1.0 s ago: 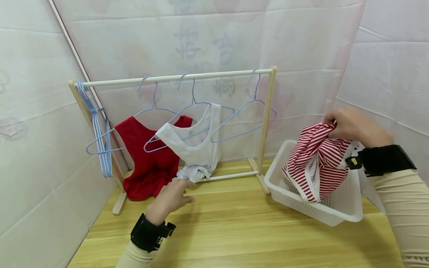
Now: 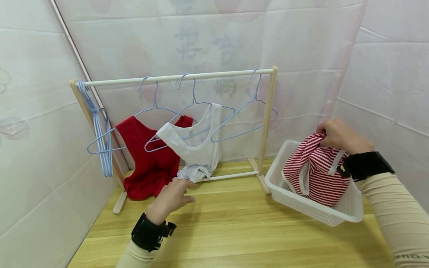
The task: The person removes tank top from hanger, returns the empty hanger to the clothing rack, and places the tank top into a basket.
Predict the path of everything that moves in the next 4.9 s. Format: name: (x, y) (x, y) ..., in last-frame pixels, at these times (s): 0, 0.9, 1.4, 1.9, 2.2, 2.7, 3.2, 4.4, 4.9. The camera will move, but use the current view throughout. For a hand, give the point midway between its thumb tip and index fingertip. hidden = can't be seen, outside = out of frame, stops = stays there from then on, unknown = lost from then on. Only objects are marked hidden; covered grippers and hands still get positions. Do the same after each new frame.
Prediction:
red and white striped tank top: (316, 170) (313, 177) (310, 181) (308, 182) (308, 183) (307, 183) (307, 183) (305, 180) (305, 180)
right hand: (328, 142) (318, 156) (316, 165) (315, 174) (315, 180) (315, 182) (311, 176) (304, 175) (356, 184)

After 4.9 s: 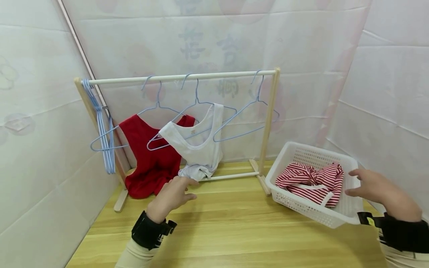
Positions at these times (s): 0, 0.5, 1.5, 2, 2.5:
left hand: (200, 195) (200, 194) (198, 184) (198, 131) (186, 109)
right hand: (356, 186) (353, 186) (301, 178) (304, 179) (310, 181)

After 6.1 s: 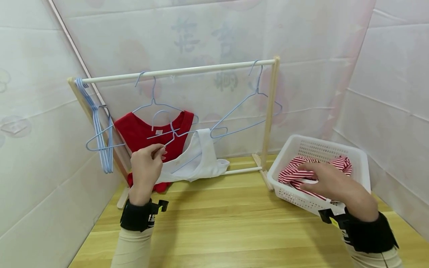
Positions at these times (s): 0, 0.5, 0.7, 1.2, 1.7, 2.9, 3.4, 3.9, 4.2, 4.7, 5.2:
white tank top: (195, 163) (190, 164) (187, 166) (183, 177) (186, 183) (210, 189) (213, 189) (214, 191) (213, 191) (210, 189) (208, 186)
light blue wire hanger: (176, 153) (165, 156) (162, 157) (159, 162) (170, 165) (217, 181) (221, 182) (225, 184) (223, 184) (214, 180) (205, 174)
left hand: (164, 147) (152, 152) (147, 153) (139, 154) (152, 159) (201, 174) (206, 176) (210, 180) (209, 178) (199, 171) (188, 165)
right hand: (303, 181) (300, 182) (299, 183) (296, 184) (295, 184) (271, 179) (251, 179) (245, 181) (247, 182) (249, 179) (252, 177)

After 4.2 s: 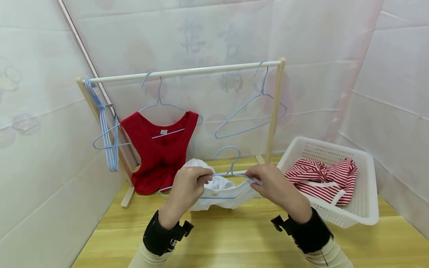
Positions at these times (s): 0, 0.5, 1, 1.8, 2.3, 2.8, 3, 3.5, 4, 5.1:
white tank top: (218, 191) (215, 189) (212, 186) (211, 181) (210, 181) (210, 180) (210, 180) (210, 179) (210, 180) (211, 183)
light blue wire hanger: (228, 185) (219, 181) (210, 175) (196, 169) (194, 168) (189, 167) (188, 166) (187, 166) (186, 166) (192, 161)
left hand: (214, 178) (204, 171) (193, 165) (178, 160) (174, 158) (169, 156) (168, 156) (168, 155) (166, 154) (174, 154)
right hand: (251, 183) (254, 180) (256, 178) (260, 173) (262, 171) (264, 169) (265, 168) (265, 168) (266, 170) (260, 174)

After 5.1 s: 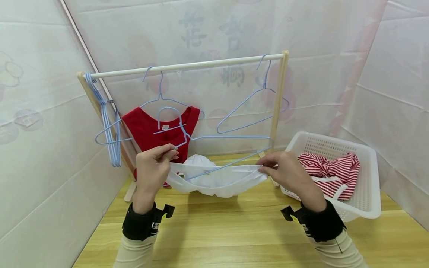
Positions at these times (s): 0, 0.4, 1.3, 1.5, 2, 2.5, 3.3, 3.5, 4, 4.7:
white tank top: (213, 179) (214, 180) (214, 184) (214, 184) (213, 184) (213, 187) (213, 190) stops
light blue wire hanger: (194, 156) (203, 154) (199, 150) (196, 149) (189, 146) (189, 146) (194, 151) (193, 151) (187, 152) (182, 153)
left hand: (175, 149) (184, 151) (181, 147) (178, 146) (172, 143) (175, 144) (173, 145) (173, 146) (169, 145) (163, 147)
right hand: (262, 169) (258, 171) (254, 174) (253, 174) (253, 176) (251, 180) (253, 180) (254, 180) (254, 179) (272, 174)

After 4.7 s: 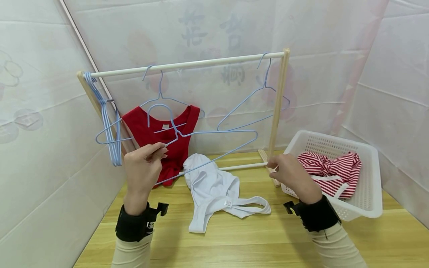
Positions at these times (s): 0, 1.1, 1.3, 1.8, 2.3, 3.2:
light blue wire hanger: (182, 153) (181, 154) (183, 155) (192, 152) (197, 144) (206, 127)
left hand: (164, 147) (164, 148) (166, 149) (179, 146) (189, 133) (196, 114)
right hand: (273, 174) (281, 179) stops

